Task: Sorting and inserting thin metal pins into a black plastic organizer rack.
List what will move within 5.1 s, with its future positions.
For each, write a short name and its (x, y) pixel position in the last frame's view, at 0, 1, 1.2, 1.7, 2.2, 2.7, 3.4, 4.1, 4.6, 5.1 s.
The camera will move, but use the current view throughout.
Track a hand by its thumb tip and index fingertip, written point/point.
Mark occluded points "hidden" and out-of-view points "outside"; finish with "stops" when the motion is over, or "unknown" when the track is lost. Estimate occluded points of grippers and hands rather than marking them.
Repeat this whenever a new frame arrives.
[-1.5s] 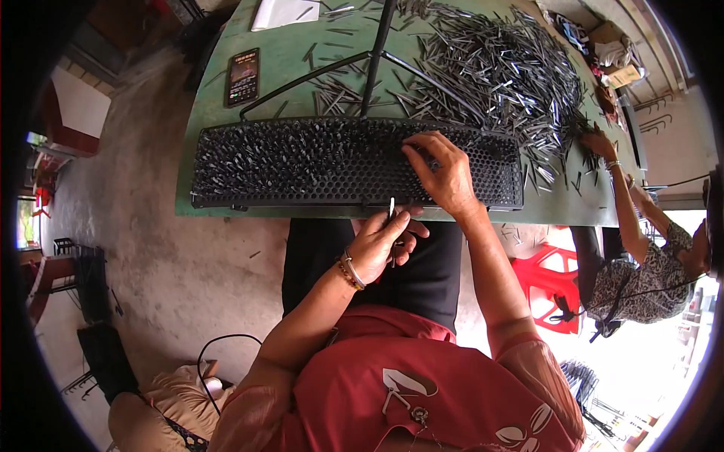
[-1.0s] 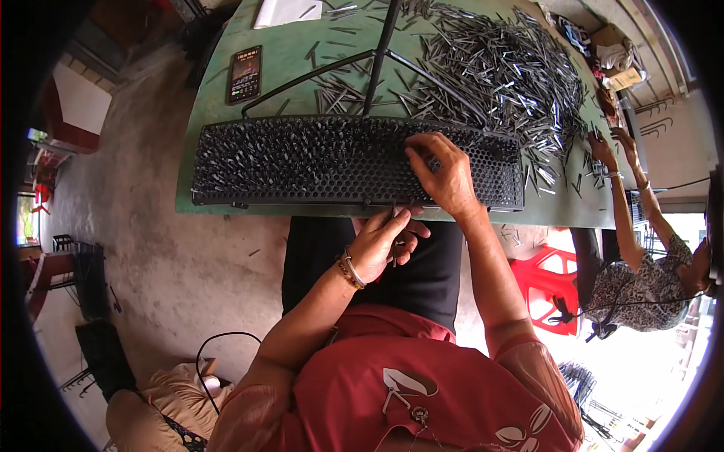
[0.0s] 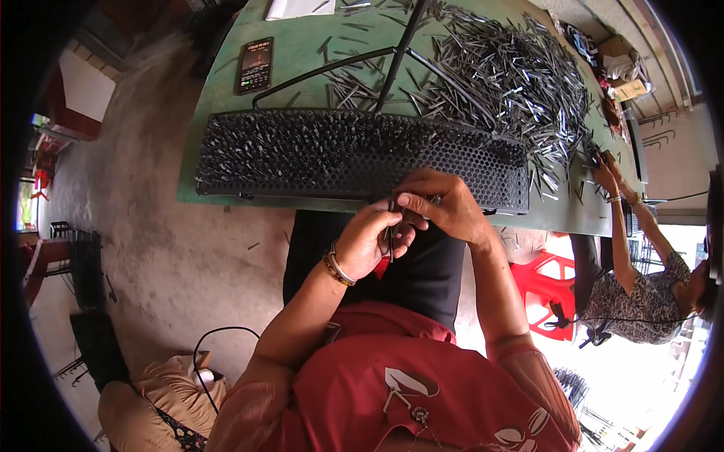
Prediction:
few thin metal pins: (390, 234) (368, 202) (371, 204) (371, 207) (377, 208) (372, 210) (371, 216) (368, 221) (373, 216) (371, 210)
left hand: (397, 213)/(417, 210) (365, 211)/(385, 214) (365, 214)/(385, 218) (368, 218)/(388, 222) (373, 219)/(391, 223) (368, 220)/(388, 223) (367, 227)/(386, 230) (365, 237)/(385, 238) (368, 231)/(386, 233) (367, 223)/(385, 225)
right hand: (403, 199)/(402, 197) (386, 128)/(387, 128) (371, 137)/(377, 129) (376, 139)/(381, 131) (361, 144)/(364, 134) (360, 150)/(363, 142) (370, 147)/(372, 139) (382, 156)/(385, 146) (386, 171)/(385, 159) (370, 152)/(367, 150)

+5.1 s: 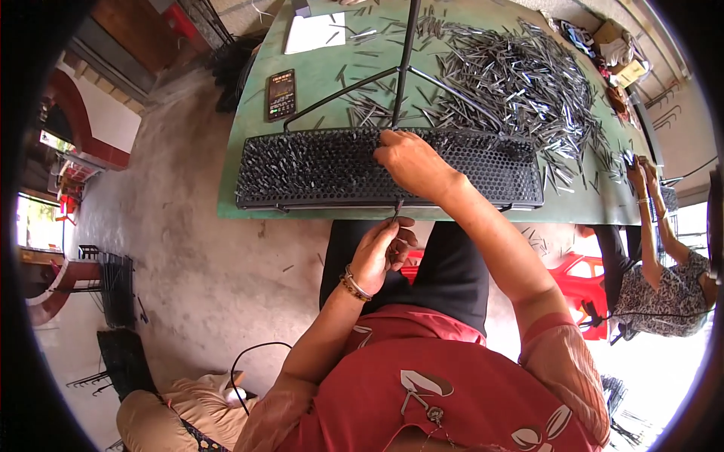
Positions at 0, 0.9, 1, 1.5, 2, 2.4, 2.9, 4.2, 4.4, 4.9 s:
thick bundle of metal pins: hidden hidden hidden hidden hidden hidden hidden hidden (455, 68) (486, 59)
left hand: (394, 224)/(411, 226) (484, 78)/(483, 78) (481, 74)/(475, 79) (463, 89)/(443, 97) (495, 106)/(452, 97) (490, 108)/(451, 100) (488, 111)/(454, 107) (472, 70)/(470, 75) (466, 61)/(453, 64) (499, 75)/(488, 63)
right hand: (392, 161)/(389, 159) (502, 92)/(500, 88) (486, 95)/(484, 92) (482, 127)/(496, 120) (486, 126)/(490, 118) (502, 121)/(496, 117) (498, 122)/(503, 125) (559, 158)/(558, 156) (559, 165)/(560, 163) (557, 165)/(560, 162)

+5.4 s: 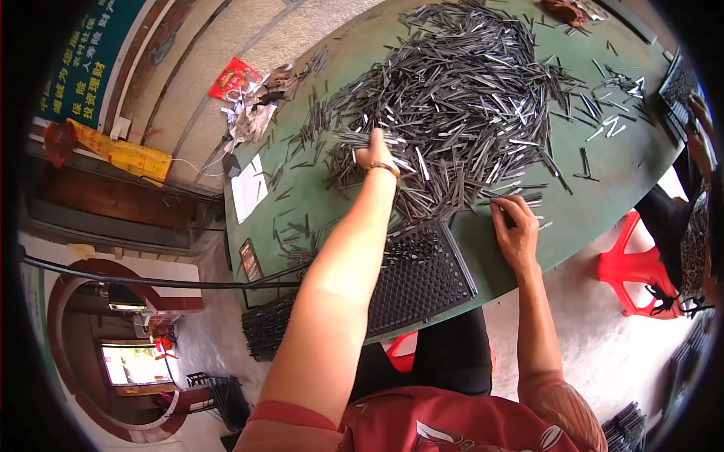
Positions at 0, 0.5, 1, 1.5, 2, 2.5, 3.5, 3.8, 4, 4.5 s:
thick bundle of metal pins: (369, 140) (379, 121) (401, 114) (394, 122) (396, 178) (414, 168) (407, 146) (403, 147) (405, 148) (378, 141)
left hand: (379, 128)/(376, 133) (374, 103)/(378, 104) (424, 112)/(396, 95) (377, 101)/(378, 101) (403, 164)/(413, 160) (414, 165)/(422, 165) (390, 129)/(400, 126) (390, 120)/(402, 121) (395, 123)/(397, 130) (381, 119)/(385, 122)
right hand: (497, 208)/(500, 202) (509, 202)/(511, 192) (446, 110)/(423, 104) (443, 110)/(436, 106) (361, 111)/(357, 123) (401, 98)/(396, 104) (392, 118)/(381, 110) (383, 116)/(375, 113) (373, 94)/(372, 107) (402, 95)/(396, 108)

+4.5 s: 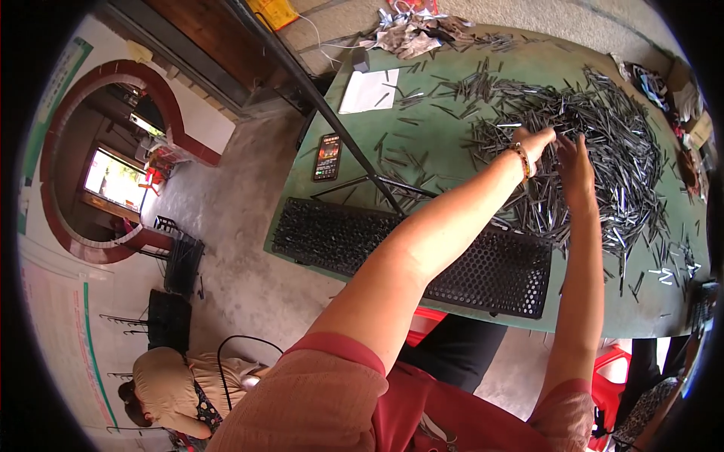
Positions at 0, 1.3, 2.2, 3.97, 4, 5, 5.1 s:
thick bundle of metal pins: (536, 147) (512, 250) (415, 317) stops
left hand: (553, 135)/(550, 139) (528, 258)/(540, 247) (424, 321)/(438, 315) (430, 322)/(434, 318) (430, 322)/(434, 317) (429, 312)/(439, 309) (432, 312)/(440, 309)
right hand: (580, 135)/(559, 135) (546, 196)/(525, 205) (476, 252)/(475, 250) (446, 283)/(446, 282) (447, 281)/(447, 281) (461, 280)/(462, 275) (450, 288)/(453, 283)

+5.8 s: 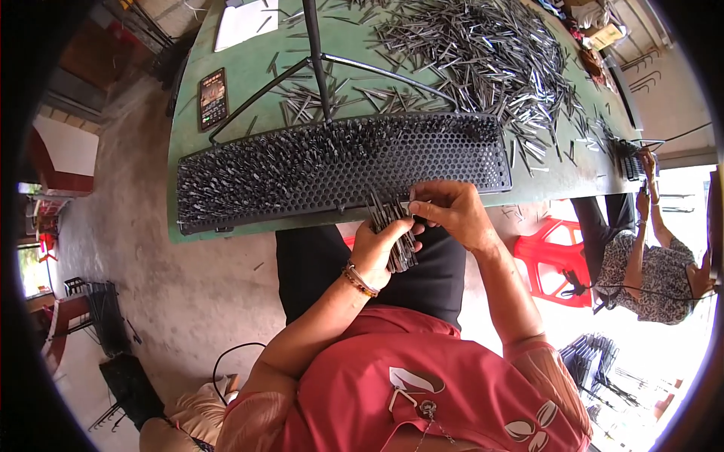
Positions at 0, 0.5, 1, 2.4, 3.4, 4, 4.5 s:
thick bundle of metal pins: (395, 235) (395, 235) (398, 236) (404, 235) (408, 233) (410, 238) (410, 241)
left hand: (408, 220)/(411, 212) (405, 219)/(406, 212) (412, 227)/(415, 220) (421, 227)/(422, 218) (428, 236)/(427, 221) (430, 233)/(433, 222) (429, 239)/(434, 229)
right hand: (415, 205)/(414, 194) (428, 201)/(427, 181) (421, 128)/(421, 109) (434, 120)/(435, 109) (413, 193)/(412, 195) (446, 118)/(447, 115) (435, 132)/(435, 120)

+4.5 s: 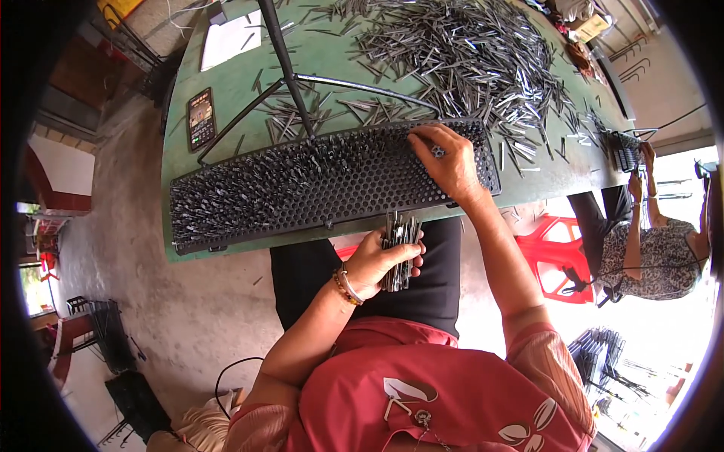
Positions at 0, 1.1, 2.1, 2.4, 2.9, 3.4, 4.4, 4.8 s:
thick bundle of metal pins: (399, 252) (396, 250) (386, 254) (385, 255) (385, 255) (383, 253) (346, 254) (336, 255)
left hand: (417, 248)/(423, 238) (415, 252)/(416, 241) (402, 247)/(407, 235) (400, 248)/(406, 234) (401, 249)/(405, 235) (397, 243)/(402, 232) (356, 236)/(360, 230) (342, 232)/(344, 228)
right hand: (418, 140)/(418, 128) (388, 215)/(389, 213) (383, 146)/(383, 137) (383, 151)/(382, 140) (375, 160)/(373, 148) (377, 158)/(376, 146) (352, 195)/(356, 194) (343, 191)/(347, 188)

